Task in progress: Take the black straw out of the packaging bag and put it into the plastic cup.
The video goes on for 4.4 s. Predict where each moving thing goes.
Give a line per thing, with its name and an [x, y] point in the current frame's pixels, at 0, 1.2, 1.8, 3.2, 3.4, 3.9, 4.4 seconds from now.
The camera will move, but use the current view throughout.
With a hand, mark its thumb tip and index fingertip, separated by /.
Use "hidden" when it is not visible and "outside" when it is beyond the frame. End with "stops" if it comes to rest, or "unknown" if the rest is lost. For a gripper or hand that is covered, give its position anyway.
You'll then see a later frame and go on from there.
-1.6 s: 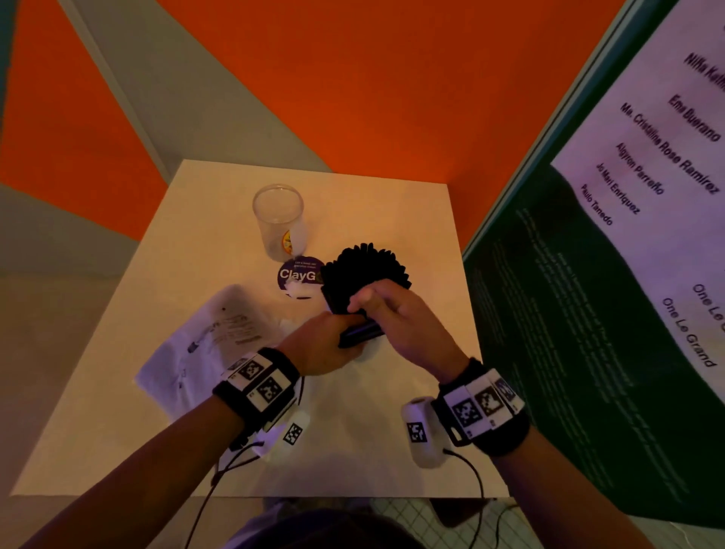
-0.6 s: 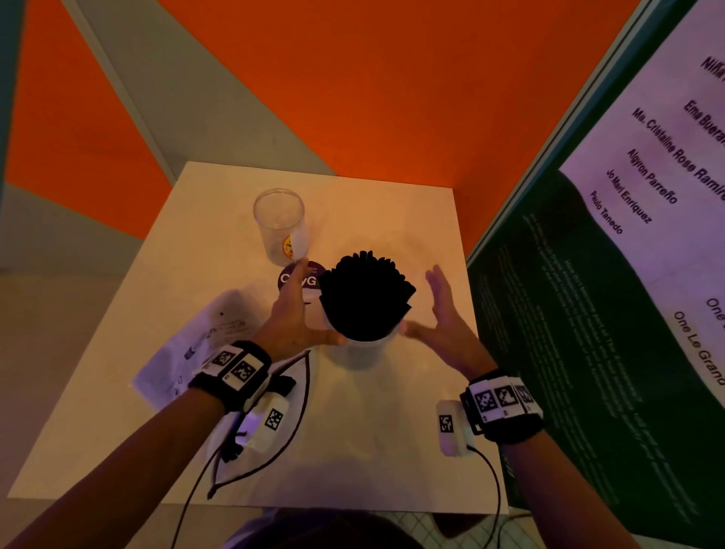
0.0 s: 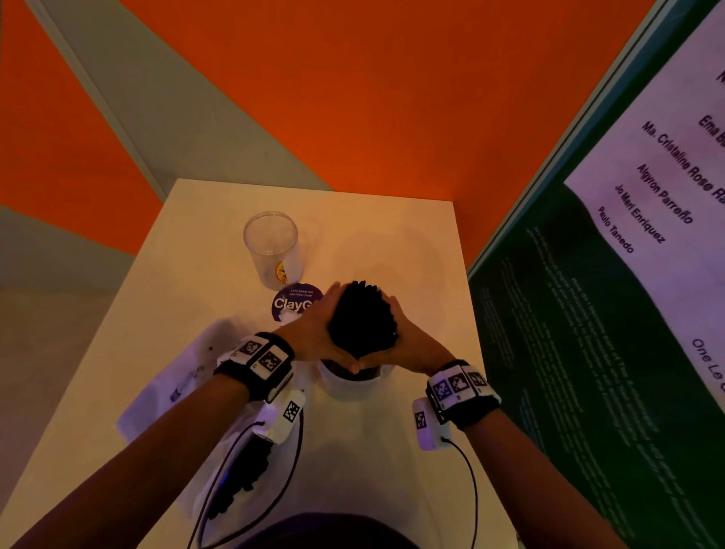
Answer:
white plastic packaging bag: [204, 391] [204, 391] [188, 441] [193, 414] [193, 414] [193, 414] [198, 426]
small bunch of black straws: hidden hidden hidden [325, 435] [342, 394] [398, 332] hidden
left hand: [357, 367]/[354, 285] [312, 392]/[312, 330] [238, 417]/[253, 379] [323, 451]/[340, 414] [331, 408]/[342, 403] [375, 378]/[370, 326] [293, 409]/[286, 361]
right hand: [358, 362]/[383, 289] [384, 440]/[384, 423] [235, 435]/[246, 421] [329, 452]/[342, 461] [349, 357]/[353, 362] [422, 314]/[442, 279] [406, 326]/[408, 299]

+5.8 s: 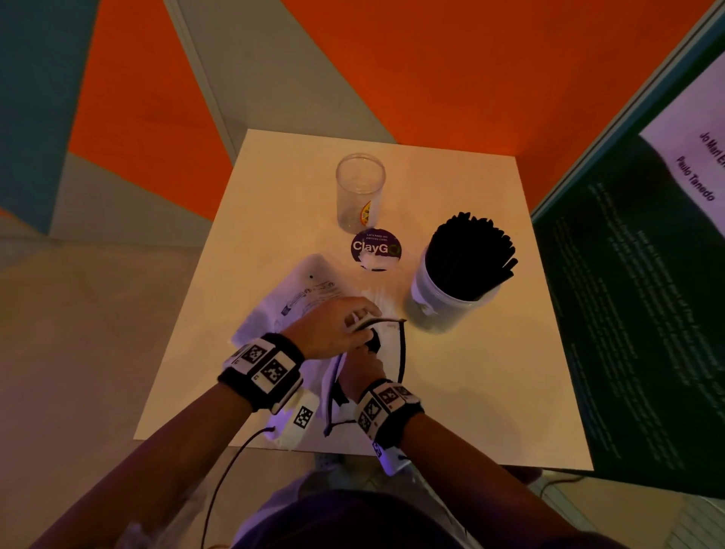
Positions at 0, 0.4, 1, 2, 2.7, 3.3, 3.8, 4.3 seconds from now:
white plastic packaging bag: [312, 340] [330, 334] [364, 319] [360, 329] [322, 341] [307, 339] [314, 337] [325, 323]
small bunch of black straws: hidden [389, 351] [482, 308] hidden hidden hidden hidden hidden
left hand: [373, 332]/[380, 314] [398, 348]/[404, 317] [459, 322]/[467, 319] [408, 343]/[399, 290] [372, 337]/[378, 311] [366, 340]/[377, 315] [373, 338]/[378, 313] [458, 365]/[462, 332]
right hand: [343, 366]/[354, 342] [396, 357]/[398, 369] [526, 251]/[491, 266] [535, 239]/[529, 225] [341, 360]/[344, 346] [337, 365]/[350, 341] [353, 366]/[354, 375] [494, 342]/[495, 348]

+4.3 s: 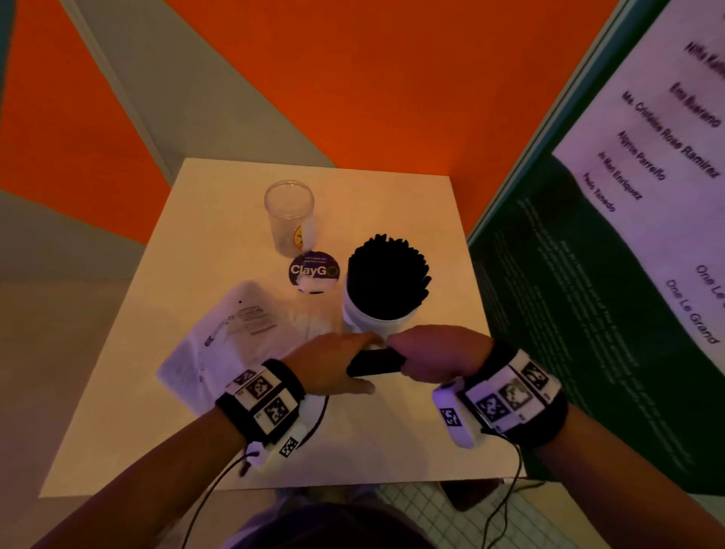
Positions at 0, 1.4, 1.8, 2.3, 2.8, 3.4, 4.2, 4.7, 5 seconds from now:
small bunch of black straws: hidden hidden hidden hidden hidden [324, 365] [402, 294] [448, 255] hidden
left hand: [376, 385]/[382, 351] [329, 357]/[319, 312] [285, 350]/[294, 334] [284, 352]/[294, 334] [285, 351]/[295, 333] [329, 371]/[334, 337] [391, 312]/[399, 307] [398, 290]/[374, 230] [376, 322]/[340, 251]
right hand: [404, 360]/[405, 366] [354, 264]/[351, 242] [294, 373]/[292, 390] [270, 392]/[280, 372] [273, 392]/[288, 358] [350, 371]/[354, 376] [443, 249]/[426, 244] [456, 230]/[469, 208] [420, 292]/[443, 240]

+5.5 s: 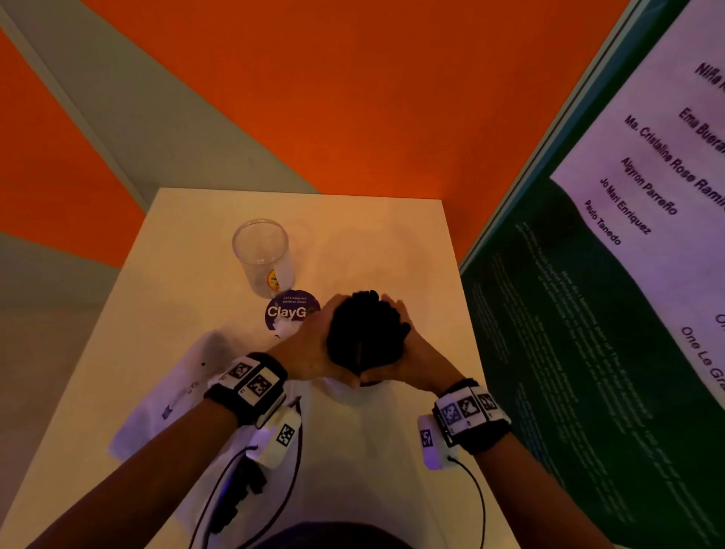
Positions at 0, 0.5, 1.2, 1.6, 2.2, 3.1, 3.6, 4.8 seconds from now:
white plastic packaging bag: [195, 408] [195, 408] [195, 408] [209, 442] [180, 460] [166, 464] [180, 471] [180, 471]
small bunch of black straws: hidden hidden hidden hidden hidden [293, 464] [365, 407] hidden
left hand: [359, 381]/[356, 296] [368, 362]/[356, 281] [310, 394]/[298, 311] [250, 447]/[256, 390] [230, 444]/[240, 420] [291, 485]/[306, 413] [342, 417]/[348, 409] [272, 443]/[267, 389]
right hand: [361, 376]/[385, 296] [370, 365]/[381, 296] [399, 417]/[403, 383] [264, 495]/[267, 494] [244, 447]/[266, 428] [329, 473]/[334, 483] [390, 370]/[376, 366] [371, 365]/[392, 318]

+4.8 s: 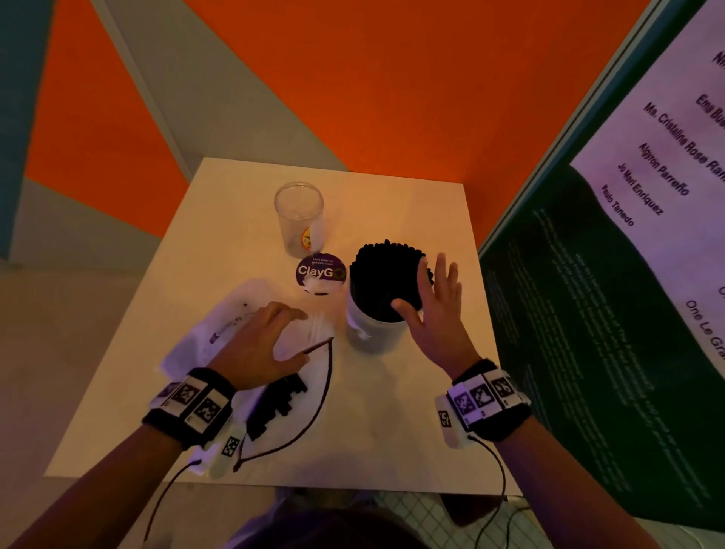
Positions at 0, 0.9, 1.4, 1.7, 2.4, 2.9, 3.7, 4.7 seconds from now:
white plastic packaging bag: [244, 360] [191, 366] [196, 362] [210, 358] [238, 338] [238, 338] [240, 350] [197, 358]
small bunch of black straws: hidden hidden hidden hidden [381, 347] [394, 283] hidden hidden
left hand: [309, 357]/[305, 317] [273, 358]/[284, 341] [277, 359]/[288, 340] [283, 355]/[293, 339] [368, 359]/[375, 344] [396, 304]/[401, 310] [308, 355]/[305, 323] [263, 353]/[273, 337]
right hand: [398, 300]/[418, 263] [275, 386]/[285, 365] [258, 403]/[272, 376] [252, 400]/[257, 367] [395, 353]/[400, 351] [390, 279]/[402, 241] [360, 287]/[360, 262] [265, 387]/[278, 365]

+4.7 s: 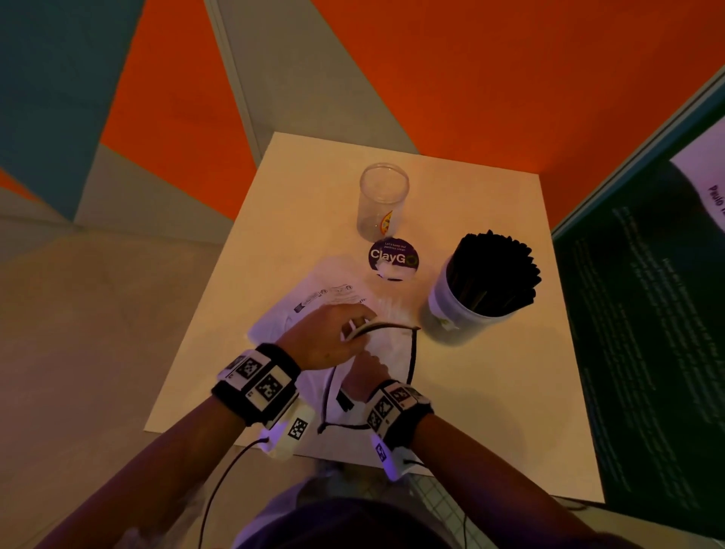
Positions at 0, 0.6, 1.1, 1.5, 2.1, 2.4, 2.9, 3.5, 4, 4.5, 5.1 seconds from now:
white plastic packaging bag: [321, 337] [332, 338] [351, 324] [351, 324] [351, 324] [351, 324] [351, 324] [334, 331] [327, 334] [330, 331] [352, 323]
small bunch of black straws: hidden [369, 362] [492, 348] [529, 305] [587, 255] [589, 244] hidden hidden hidden hidden hidden
left hand: [369, 336]/[376, 322] [385, 342]/[391, 319] [474, 356]/[478, 340] [496, 320]/[511, 316] [510, 308]/[493, 239] [484, 320]/[454, 245] [431, 335]/[412, 270] [382, 322]/[389, 318] [372, 334]/[390, 323] [381, 337]/[395, 324] [483, 345]/[490, 318]
right hand: [350, 368]/[360, 348] [367, 368]/[373, 366] [521, 365]/[524, 357] [583, 267]/[587, 238] [599, 225]/[648, 178] [598, 217]/[643, 178] [490, 294]/[489, 263] [347, 350]/[357, 330] [342, 376]/[349, 362] [364, 364]/[360, 361] [512, 327]/[508, 315]

